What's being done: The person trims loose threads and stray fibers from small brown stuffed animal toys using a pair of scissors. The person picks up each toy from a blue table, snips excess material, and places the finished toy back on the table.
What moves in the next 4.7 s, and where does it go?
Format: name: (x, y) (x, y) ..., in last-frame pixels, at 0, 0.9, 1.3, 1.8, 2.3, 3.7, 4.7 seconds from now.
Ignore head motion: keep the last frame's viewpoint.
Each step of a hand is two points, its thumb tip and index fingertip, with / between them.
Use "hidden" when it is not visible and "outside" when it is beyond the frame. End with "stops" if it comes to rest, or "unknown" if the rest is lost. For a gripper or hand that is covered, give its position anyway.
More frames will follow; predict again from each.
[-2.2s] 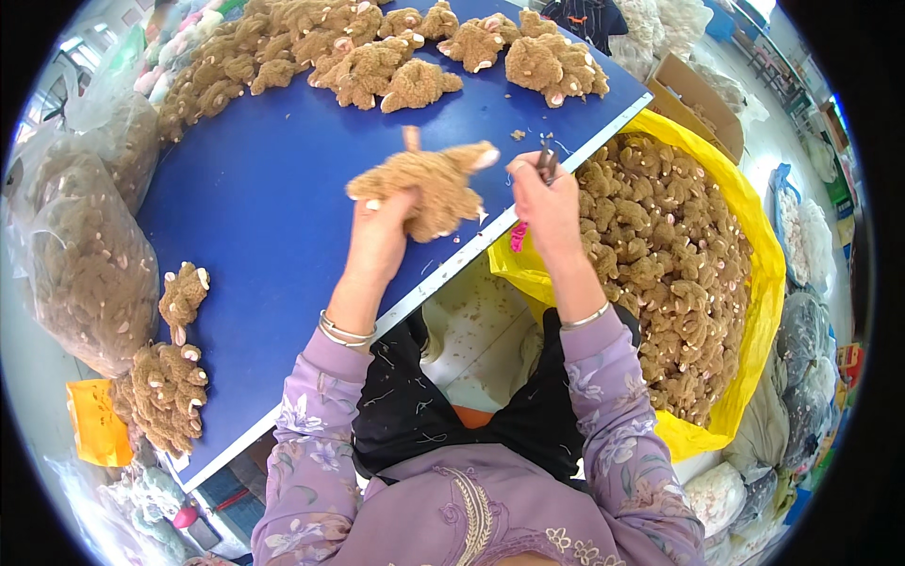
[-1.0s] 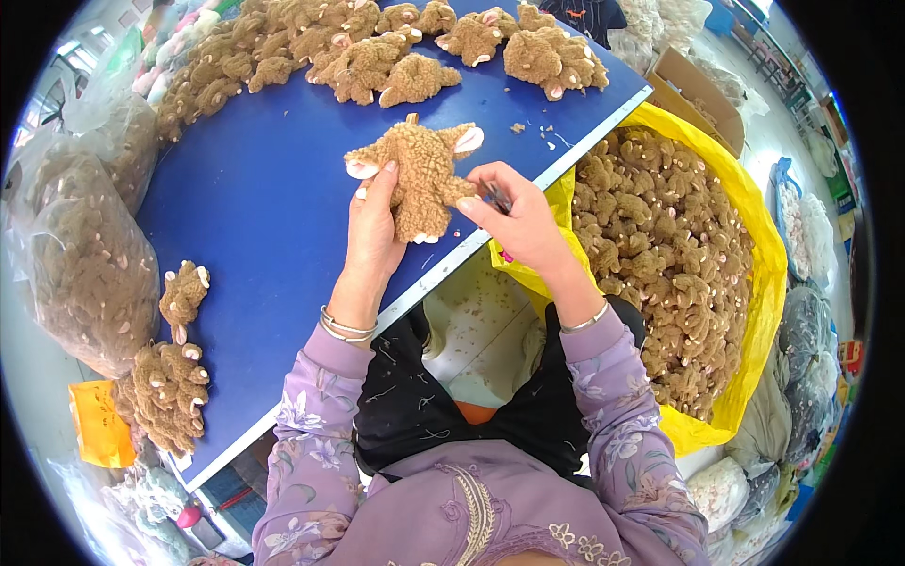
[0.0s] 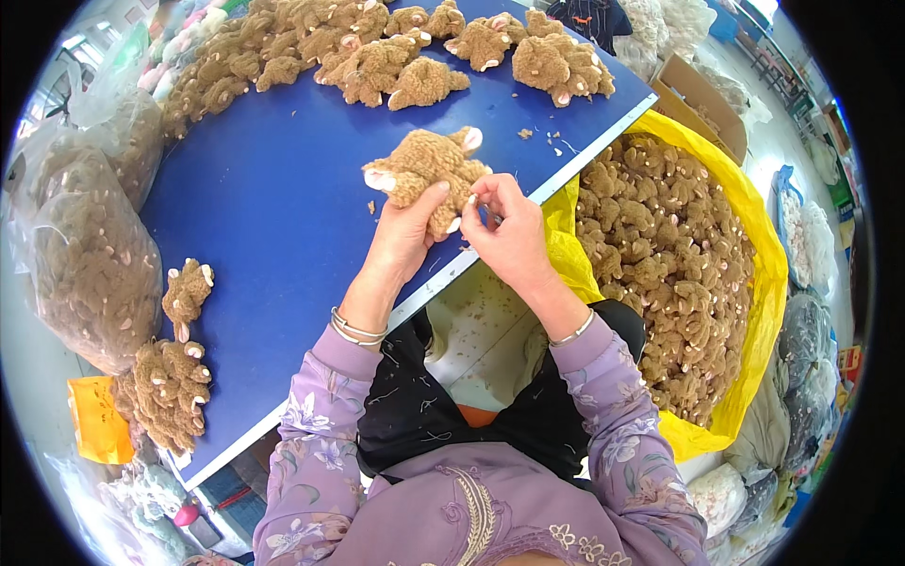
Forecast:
small dark thread snips: (491, 212) (488, 205) (472, 248) (493, 210) (523, 184) hidden hidden
brown plush toy: (428, 174) (419, 169) (415, 173) (426, 167) (453, 174) hidden hidden
brown plush toy: hidden hidden hidden hidden hidden (331, 20) (421, 94)
left hand: (440, 181)/(443, 168) (441, 182)/(431, 164) (425, 175)/(423, 155) (428, 184)/(434, 161) (446, 195)/(452, 173) (374, 10)/outside (418, 123)/(410, 90)
right hand: (466, 208)/(479, 195) (461, 212)/(472, 208) (452, 244)/(467, 234) (464, 212)/(480, 195) (491, 185)/(496, 173) (516, 158)/(509, 167) (501, 159)/(504, 163)

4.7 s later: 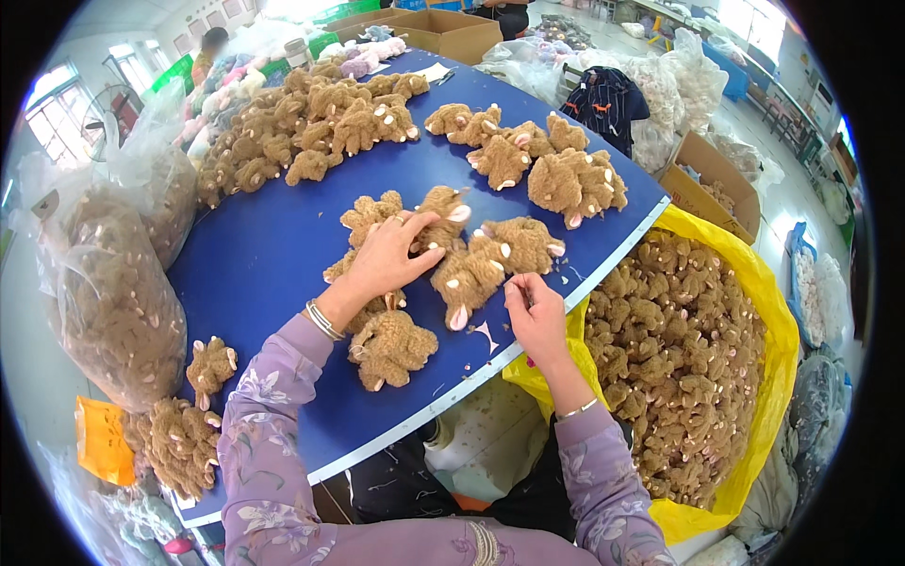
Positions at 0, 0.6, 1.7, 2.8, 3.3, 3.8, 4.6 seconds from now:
small dark thread snips: hidden (539, 318) (543, 313) hidden (556, 322) (537, 312) (534, 296)
brown plush toy: (440, 221) (450, 200) (450, 200) (450, 200) (450, 200) (450, 200) hidden
brown plush toy: hidden (385, 120) (473, 262) (475, 239) stops
brown plush toy: hidden hidden hidden (338, 119) (374, 123) (368, 140) (424, 219)
left hand: (436, 247)/(431, 211) (407, 131)/(384, 108) (426, 252)/(454, 211) (414, 229)/(421, 189) (396, 113)/(370, 95) (390, 131)/(387, 133) (381, 345)/(356, 286)
right hand: (511, 287)/(514, 289) (520, 306)/(522, 308) (520, 305)/(528, 306) (539, 302)/(538, 303) (534, 318)/(542, 314) (519, 305)/(526, 303) (514, 285)/(521, 298)

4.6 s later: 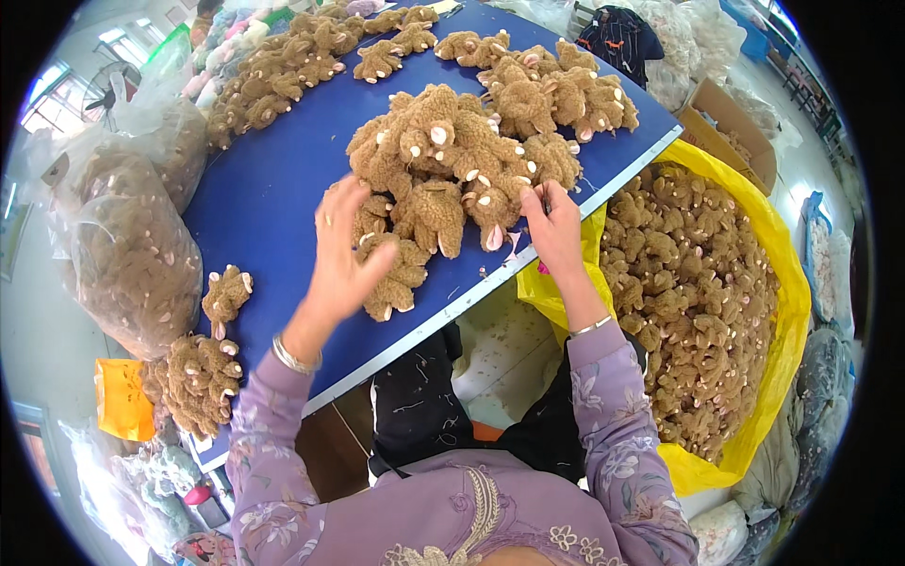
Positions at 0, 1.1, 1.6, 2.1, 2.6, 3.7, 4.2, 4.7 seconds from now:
small dark thread snips: (544, 202) (539, 229) (571, 222) (643, 236) (620, 231) (563, 264) (562, 260) (602, 232)
brown plush toy: (431, 215) (445, 193) (511, 217) (574, 261) (533, 272) (532, 265) (536, 267) (538, 272)
left hand: (392, 246)/(367, 188) (437, 205)/(425, 167) (483, 239)/(488, 190) (548, 310)/(538, 218) (540, 277)/(539, 252) (533, 272)/(529, 245) (534, 280)/(532, 251) (534, 284)/(535, 252)
right hand: (524, 190)/(532, 205) (522, 222)/(514, 246) (548, 217)/(542, 233) (619, 225)/(606, 245) (588, 224)/(591, 238) (562, 270)/(565, 277) (559, 272)/(566, 279) (593, 246)/(589, 243)

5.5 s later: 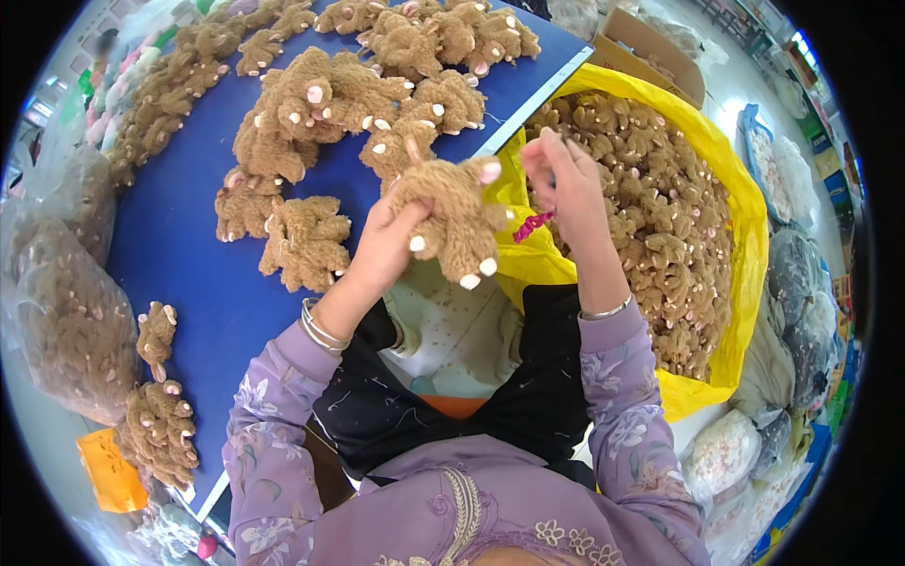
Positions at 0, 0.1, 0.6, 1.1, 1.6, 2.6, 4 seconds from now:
small dark thread snips: (554, 158) (544, 160) (501, 166) (496, 195) (476, 205) (453, 230) (473, 206)
brown plush toy: (450, 212) (444, 199) (425, 186) (398, 169) (382, 169) (388, 170) (420, 187)
left hand: (430, 206)/(442, 182) (411, 189)/(427, 165) (433, 205)/(427, 172) (397, 173)/(402, 155) (393, 169)/(391, 153) (409, 185)/(409, 172) (377, 167)/(394, 155)
right hand: (535, 141)/(521, 152) (490, 178)/(484, 177) (461, 177)/(464, 167) (453, 208)/(461, 195) (443, 202)/(452, 218) (432, 226)/(434, 213) (447, 237)/(440, 231)

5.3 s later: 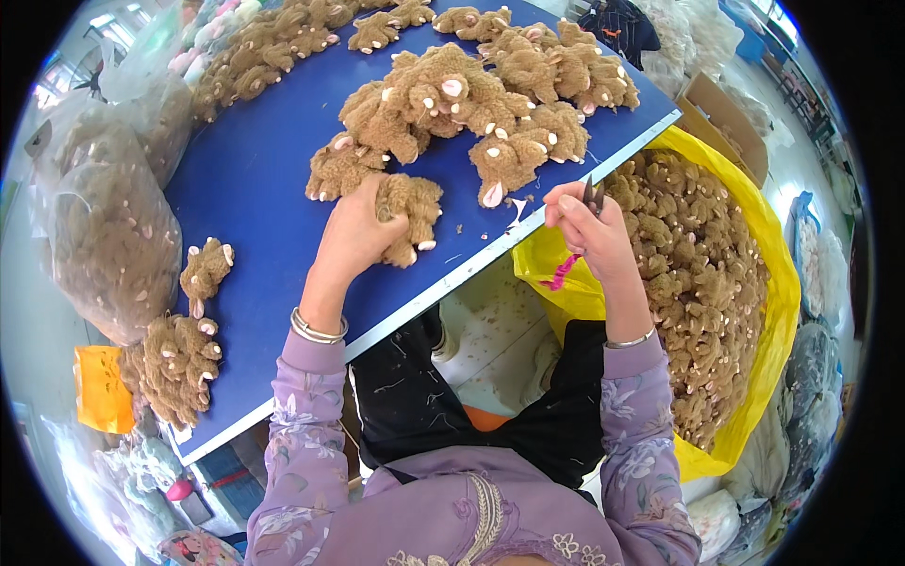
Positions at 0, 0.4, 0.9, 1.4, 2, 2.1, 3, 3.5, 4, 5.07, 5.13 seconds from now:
small dark thread snips: (593, 198) (508, 214) (530, 193) (527, 196) (564, 187) (546, 219) (532, 222) (509, 235) (478, 223) (507, 222) (503, 222)
brown plush toy: (404, 216) (458, 210) (478, 189) (476, 191) (481, 203) (483, 204) (471, 213) stops
left hand: (401, 209)/(383, 175) (447, 205)/(415, 168) (456, 211)/(442, 184) (457, 211)/(449, 205) (454, 208)/(456, 209) (457, 209)/(458, 209) (449, 209)/(451, 210) (454, 208)/(454, 210) (455, 210)/(456, 214) (460, 209)/(425, 192) (460, 212)/(426, 192)
right hand: (567, 198)/(551, 199) (478, 218)/(478, 196) (495, 198)/(492, 183) (495, 204)/(493, 188) (555, 169)/(534, 179) (539, 187)/(518, 211) (536, 183)/(512, 210) (489, 235)/(497, 240) (480, 231)/(496, 235) (491, 218)/(500, 196) (481, 223)/(486, 201)

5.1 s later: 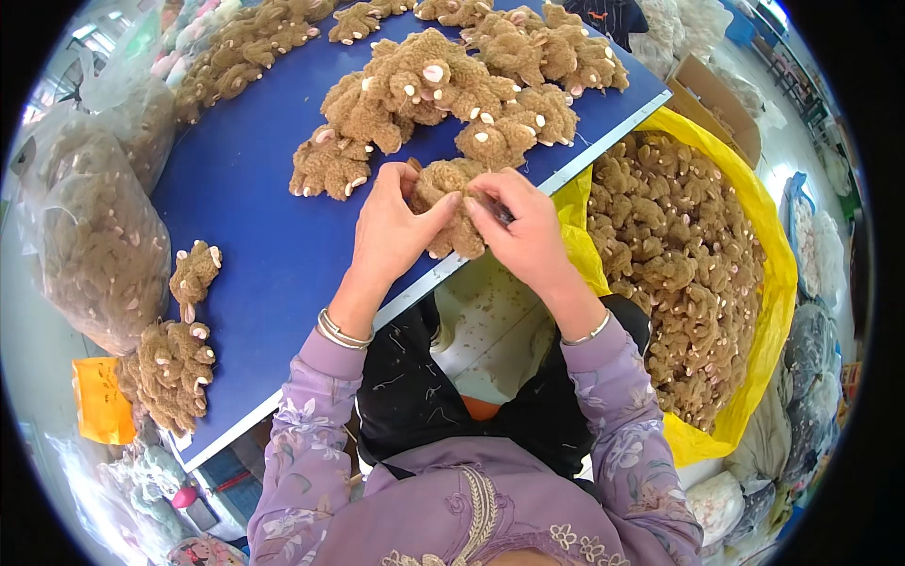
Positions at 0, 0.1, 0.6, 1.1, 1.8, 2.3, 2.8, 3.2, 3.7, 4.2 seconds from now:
small dark thread snips: (496, 209) (492, 210) (477, 197) (492, 198) (502, 199) (472, 190) (457, 195) (512, 155) (509, 187) (516, 157)
brown plush toy: (452, 207) (453, 207) (454, 213) (463, 217) (466, 218) (471, 220) (467, 220) (478, 215) (476, 214) (441, 195)
left hand: (448, 199)/(411, 183) (447, 201)/(412, 183) (430, 202)/(423, 183) (450, 214)/(440, 199) (431, 188)/(432, 199) (436, 189)/(441, 199) (433, 187)/(436, 199) (420, 177)/(426, 190) (457, 222)/(453, 213) (442, 215)/(434, 174)
right hand: (479, 207)/(488, 184) (469, 212)/(473, 189) (458, 198)/(469, 183) (469, 193)/(479, 192) (475, 192)/(482, 189) (474, 203)/(492, 201) (464, 206)/(482, 205) (489, 159)/(509, 171) (492, 201)/(504, 178) (499, 149)/(473, 168)

